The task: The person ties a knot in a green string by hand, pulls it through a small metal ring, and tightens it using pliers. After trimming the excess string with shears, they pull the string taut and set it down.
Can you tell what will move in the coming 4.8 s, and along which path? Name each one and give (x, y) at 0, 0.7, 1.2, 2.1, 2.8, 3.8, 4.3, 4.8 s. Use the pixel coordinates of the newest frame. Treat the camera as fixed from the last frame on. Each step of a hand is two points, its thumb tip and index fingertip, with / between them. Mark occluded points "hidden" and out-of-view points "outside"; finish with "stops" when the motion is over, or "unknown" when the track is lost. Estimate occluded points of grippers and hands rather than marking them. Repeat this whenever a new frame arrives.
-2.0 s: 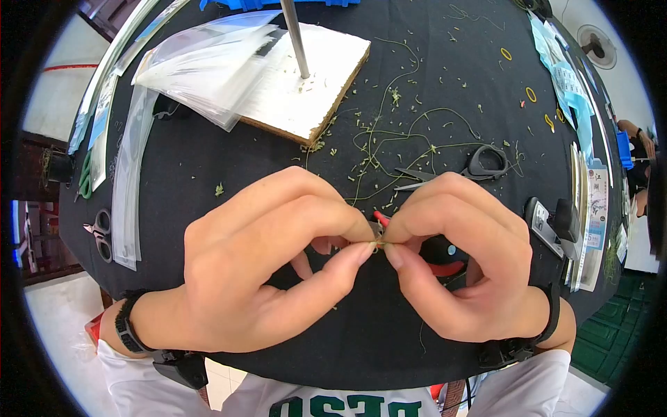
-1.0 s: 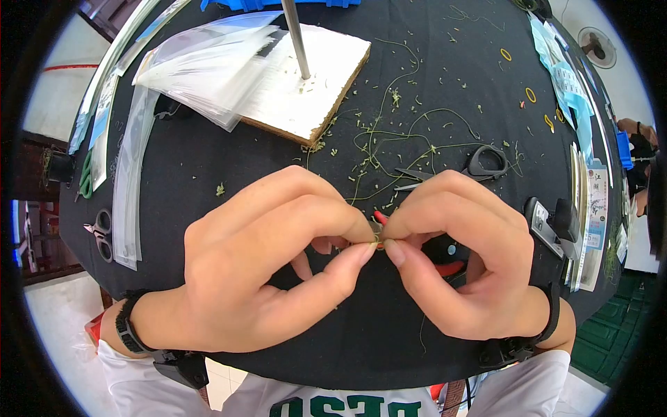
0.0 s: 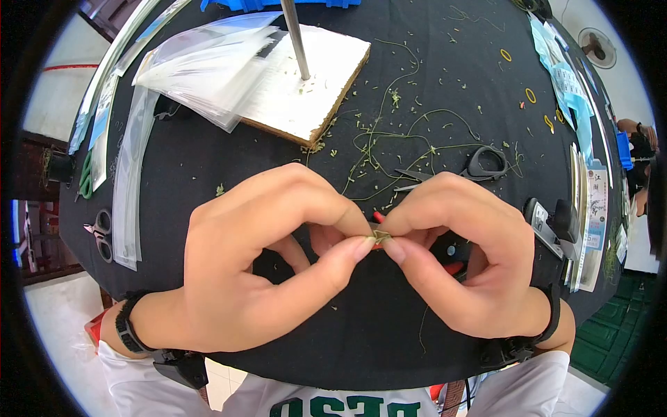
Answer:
right hand: (403, 243)/(389, 230) (400, 240)/(389, 233) (405, 240)/(395, 231) (402, 245)/(396, 235) (399, 248)/(394, 239) (397, 246)/(394, 239) (401, 252)/(398, 241) (407, 255)/(402, 240)

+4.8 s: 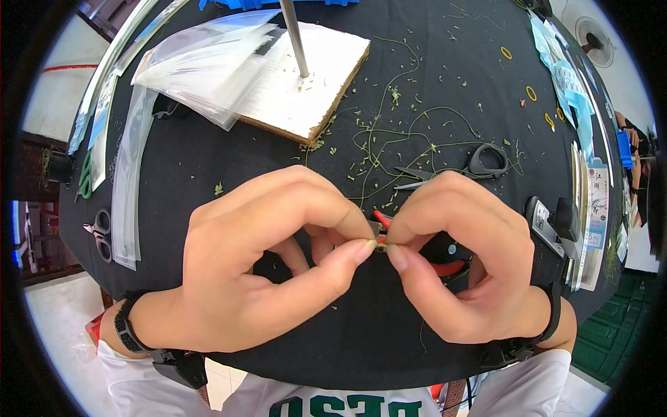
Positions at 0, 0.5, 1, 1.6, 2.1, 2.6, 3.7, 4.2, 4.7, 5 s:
left hand: (346, 248)/(350, 233) (349, 256)/(351, 239) (344, 256)/(346, 238) (348, 257)/(350, 240) (348, 254)/(358, 233) (352, 260)/(356, 238) (339, 250)/(350, 232) (350, 258)/(356, 239) (344, 252)/(350, 233) (347, 253)/(357, 231)
right hand: (406, 254)/(402, 239) (404, 253)/(397, 241) (420, 252)/(414, 220) (406, 255)/(397, 242) (412, 255)/(402, 248) (409, 257)/(399, 249) (412, 262)/(402, 253) (408, 254)/(398, 244) (419, 242)/(411, 227) (410, 249)/(401, 235)

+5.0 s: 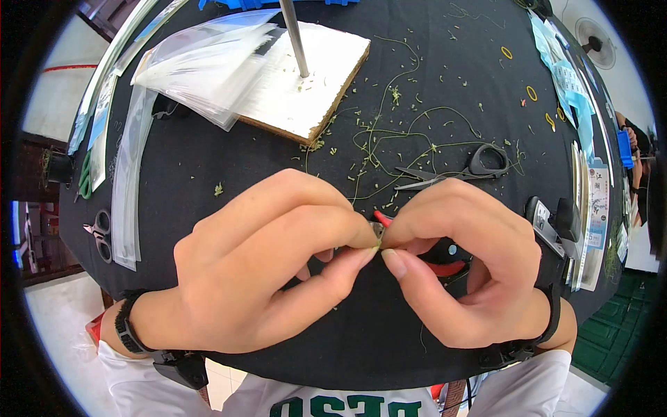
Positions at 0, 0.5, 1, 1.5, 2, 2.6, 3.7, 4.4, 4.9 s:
right hand: (409, 250)/(400, 236) (411, 255)/(401, 239) (412, 253)/(401, 242) (407, 254)/(401, 245) (422, 246)/(411, 234) (415, 254)/(404, 242) (414, 249)/(407, 233) (412, 248)/(402, 237) (408, 252)/(399, 242)

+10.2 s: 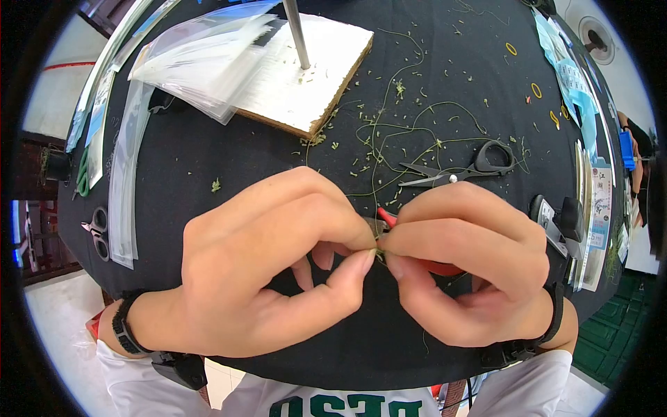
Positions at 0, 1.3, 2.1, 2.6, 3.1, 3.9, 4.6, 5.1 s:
left hand: (352, 260)/(354, 242) (351, 256)/(354, 238) (350, 248)/(357, 227) (351, 252)/(360, 227) (352, 253)/(358, 234) (346, 251)/(354, 235) (344, 248)/(352, 231) (357, 243)/(357, 220)
right hand: (410, 257)/(398, 242) (412, 255)/(406, 234) (408, 245)/(403, 237) (404, 247)/(403, 240) (410, 248)/(403, 240) (414, 249)/(408, 241) (417, 244)/(410, 230) (412, 246)/(407, 239)

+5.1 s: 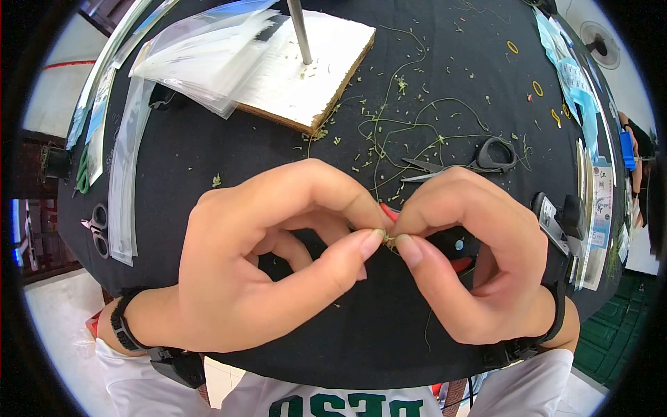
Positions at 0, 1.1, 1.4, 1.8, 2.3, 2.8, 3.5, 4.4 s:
left hand: (359, 238)/(359, 215) (363, 248)/(362, 239) (371, 244)/(364, 234) (369, 238)/(362, 235) (368, 236)/(361, 233) (369, 236)/(362, 228) (355, 248)/(360, 232) (353, 254)/(360, 229)
right hand: (415, 242)/(410, 234) (414, 250)/(409, 240) (418, 248)/(411, 234) (422, 243)/(415, 229) (425, 240)/(416, 218) (415, 253)/(406, 239) (414, 254)/(409, 247) (414, 256)/(408, 248)

